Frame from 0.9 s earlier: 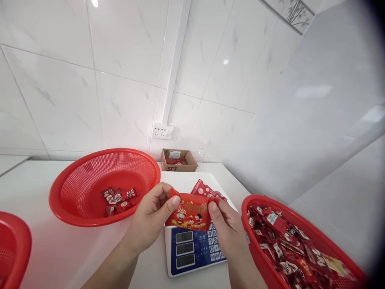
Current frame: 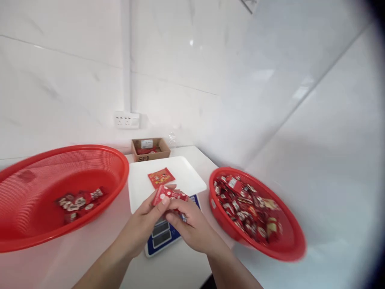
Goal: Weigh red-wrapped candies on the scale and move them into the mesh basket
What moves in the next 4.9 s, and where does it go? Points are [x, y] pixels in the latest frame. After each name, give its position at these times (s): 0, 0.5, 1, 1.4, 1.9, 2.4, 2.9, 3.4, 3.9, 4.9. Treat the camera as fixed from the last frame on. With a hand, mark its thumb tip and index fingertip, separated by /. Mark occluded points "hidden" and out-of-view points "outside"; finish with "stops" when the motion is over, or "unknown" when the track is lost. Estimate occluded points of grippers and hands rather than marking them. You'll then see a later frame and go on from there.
red polka-dot snack packet: [171, 195] [160, 191] [163, 193] [164, 193] [163, 195] [163, 196] [163, 197] [163, 198] [163, 197] [130, 179]
left hand: [168, 194]/[174, 184] [156, 182]/[161, 181] [158, 185]/[163, 182] [160, 183]/[166, 184] [160, 186]/[165, 186] [159, 186]/[165, 188] [159, 186]/[165, 189] [160, 187]/[166, 188] [160, 187]/[166, 189] [122, 170]/[131, 166]
right hand: [167, 217]/[156, 213] [239, 217]/[234, 219] [243, 225]/[235, 208] [239, 228]/[229, 221] [236, 227]/[227, 223] [236, 220]/[232, 217] [235, 222]/[228, 216] [239, 230]/[224, 215] [236, 224]/[225, 214] [177, 177]/[177, 171]

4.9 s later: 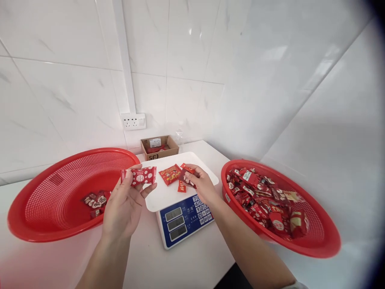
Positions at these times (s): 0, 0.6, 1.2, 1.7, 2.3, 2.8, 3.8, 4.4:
red polka-dot snack packet: [140, 177] [142, 178] [147, 180] [148, 181] [150, 181] [180, 190] [184, 191] [181, 186]
dark red candy with white emblem: [187, 177] [200, 185] [194, 179] stops
left hand: [131, 168]/[140, 164] [134, 168]/[143, 166] [139, 170]/[149, 169] [141, 171]/[151, 171] [147, 174]/[152, 171] [178, 194]/[179, 186] [184, 209]/[185, 195] [186, 210]/[187, 196]
right hand: [186, 172]/[186, 166] [196, 175]/[195, 169] [190, 181]/[186, 171] [184, 188]/[181, 179] [184, 192]/[179, 183] [185, 195]/[186, 194] [186, 195]/[182, 190] [188, 190]/[182, 187]

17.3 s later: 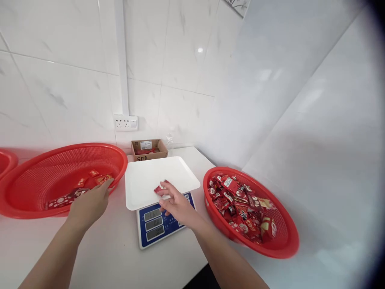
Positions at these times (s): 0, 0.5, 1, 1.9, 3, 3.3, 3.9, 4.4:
dark red candy with white emblem: hidden hidden hidden hidden [181, 167] [183, 179] [178, 256] hidden
right hand: [159, 201]/[158, 186] [221, 202]/[215, 196] [233, 230]/[220, 217] [224, 214]/[219, 211] [182, 173]/[181, 170] [187, 189]/[184, 186] [241, 204]/[237, 199] [254, 225]/[248, 207]

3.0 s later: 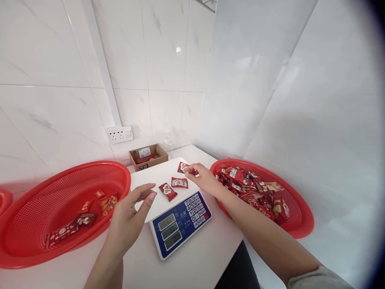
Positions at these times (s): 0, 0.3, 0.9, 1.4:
dark red candy with white emblem: [185, 169] [191, 181] [204, 262] hidden
left hand: [155, 193]/[154, 186] [172, 202]/[168, 182] [178, 205]/[182, 206] [203, 280]/[216, 277]
right hand: [188, 174]/[186, 171] [197, 189]/[193, 187] [252, 193]/[246, 188] [268, 210]/[258, 194]

